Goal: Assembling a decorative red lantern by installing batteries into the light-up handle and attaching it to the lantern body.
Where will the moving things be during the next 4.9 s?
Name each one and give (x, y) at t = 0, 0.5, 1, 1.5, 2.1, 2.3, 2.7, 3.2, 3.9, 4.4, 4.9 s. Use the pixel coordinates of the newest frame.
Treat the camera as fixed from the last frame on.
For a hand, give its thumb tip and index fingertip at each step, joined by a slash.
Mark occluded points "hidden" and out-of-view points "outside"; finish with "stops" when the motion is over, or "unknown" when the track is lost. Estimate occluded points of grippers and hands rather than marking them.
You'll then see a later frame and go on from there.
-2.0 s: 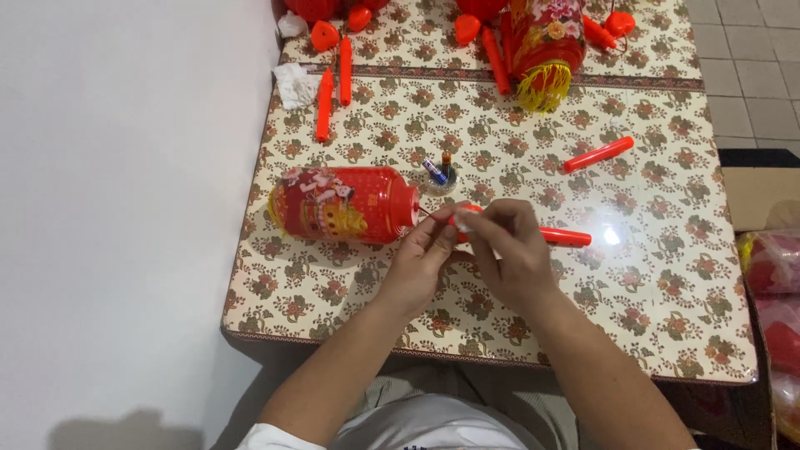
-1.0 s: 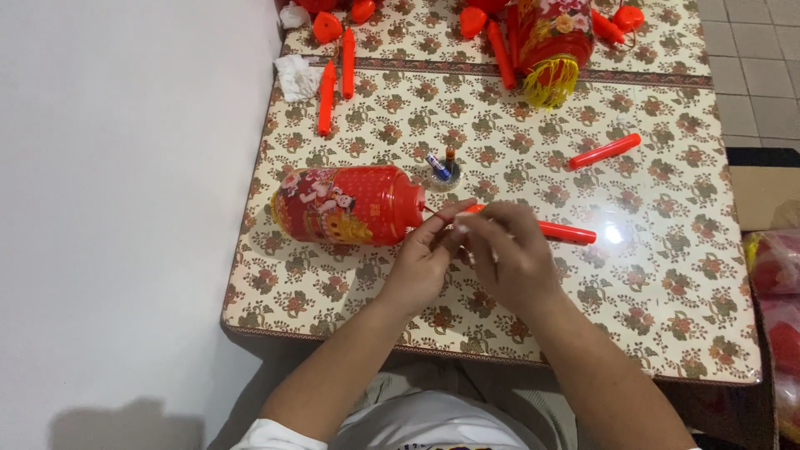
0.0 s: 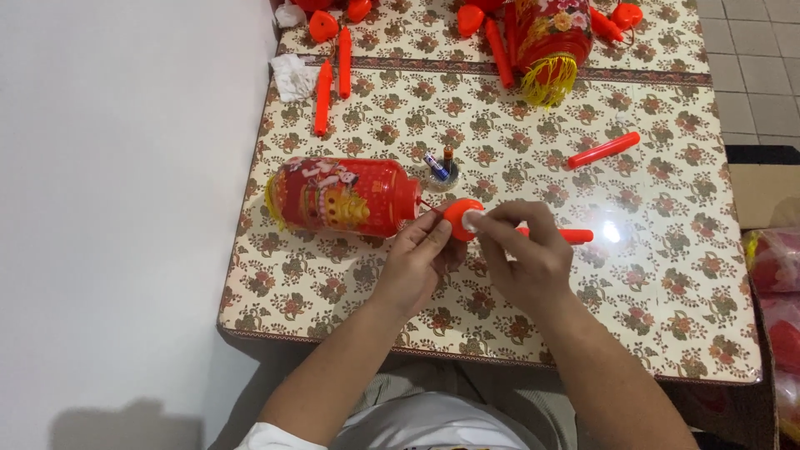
red plastic lantern handle: (556, 235) (558, 239) (559, 236) (562, 240) (562, 241) (563, 241) (563, 239) (556, 236) (575, 241) (565, 236) (564, 231)
small white tissue: (470, 221) (468, 233) (469, 229) (477, 217) (456, 232) (471, 218) (460, 237) (469, 225) (482, 208) (485, 228) (475, 227)
left hand: (447, 222)/(463, 207) (438, 216)/(455, 211) (436, 221)/(451, 207) (442, 224)/(457, 208) (457, 231)/(471, 196) (461, 233)/(470, 196) (461, 236)/(468, 199) (444, 219)/(451, 192) (450, 226)/(464, 198) (450, 223)/(463, 202) (445, 221)/(445, 189)
right hand: (491, 221)/(470, 220) (480, 230)/(470, 231) (481, 225)/(472, 228) (494, 216)/(483, 216) (463, 235)/(456, 235) (486, 220)/(476, 217) (463, 237)/(459, 237) (464, 241)/(462, 245) (485, 212)/(478, 207) (476, 225)/(470, 219) (472, 238)/(458, 236)

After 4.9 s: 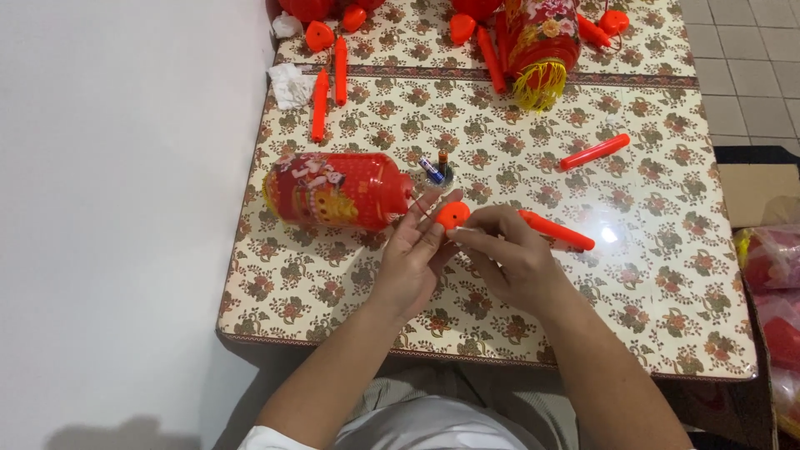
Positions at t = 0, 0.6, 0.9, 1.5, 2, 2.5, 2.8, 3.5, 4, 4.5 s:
red plastic lantern handle: (558, 231) (567, 243) (564, 243) (563, 245) (564, 246) (554, 244) (562, 247) (571, 253) stops
small white tissue: (470, 229) (459, 228) (447, 237) (452, 223) (456, 222) (445, 235) (457, 232) (469, 230) (465, 232) (467, 223)
left hand: (441, 223)/(441, 192) (448, 231)/(455, 200) (446, 230)/(453, 199) (450, 233)/(460, 202) (452, 237)/(464, 205) (446, 230)/(451, 195) (439, 227)/(446, 196) (435, 222)/(448, 198) (432, 220)/(445, 197) (444, 227)/(450, 203)
right hand: (468, 239)/(454, 237) (470, 226)/(468, 224) (457, 238)/(453, 237) (466, 225)/(456, 223) (468, 224)/(460, 222) (449, 237)/(447, 238) (461, 237)/(458, 240) (473, 230)/(466, 233) (469, 230)/(466, 232) (472, 224)/(470, 226)

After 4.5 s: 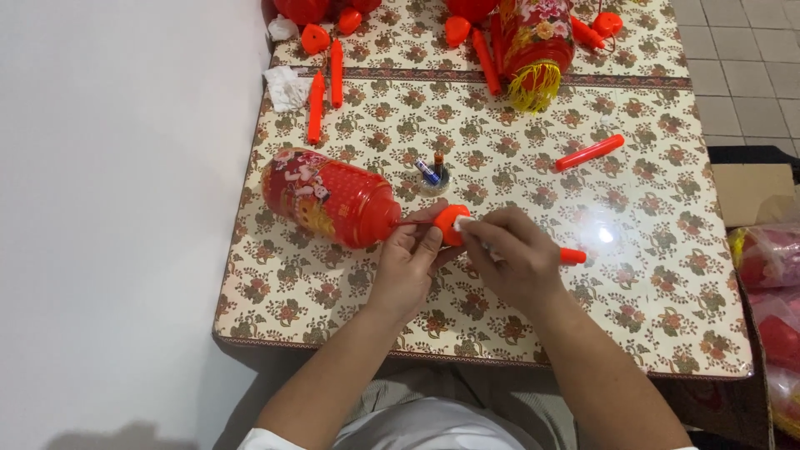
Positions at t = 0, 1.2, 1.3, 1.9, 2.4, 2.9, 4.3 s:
red floral lantern: (330, 198) (323, 195) (329, 197) (333, 199) (342, 184) (345, 184) (323, 200)
small white tissue: (462, 224) (463, 221) (467, 217) (468, 216) (457, 221) (446, 226) (456, 228)
left hand: (439, 228)/(446, 204) (425, 222)/(435, 213) (429, 226)/(440, 217) (436, 230)/(447, 218) (435, 226)/(445, 207) (460, 241)/(453, 213) (437, 223)/(437, 210)
right hand: (468, 225)/(465, 227) (474, 220)/(469, 224) (480, 214)/(472, 214) (484, 215)/(476, 212) (482, 213)/(472, 212) (460, 232)/(448, 228) (461, 228)/(457, 230)

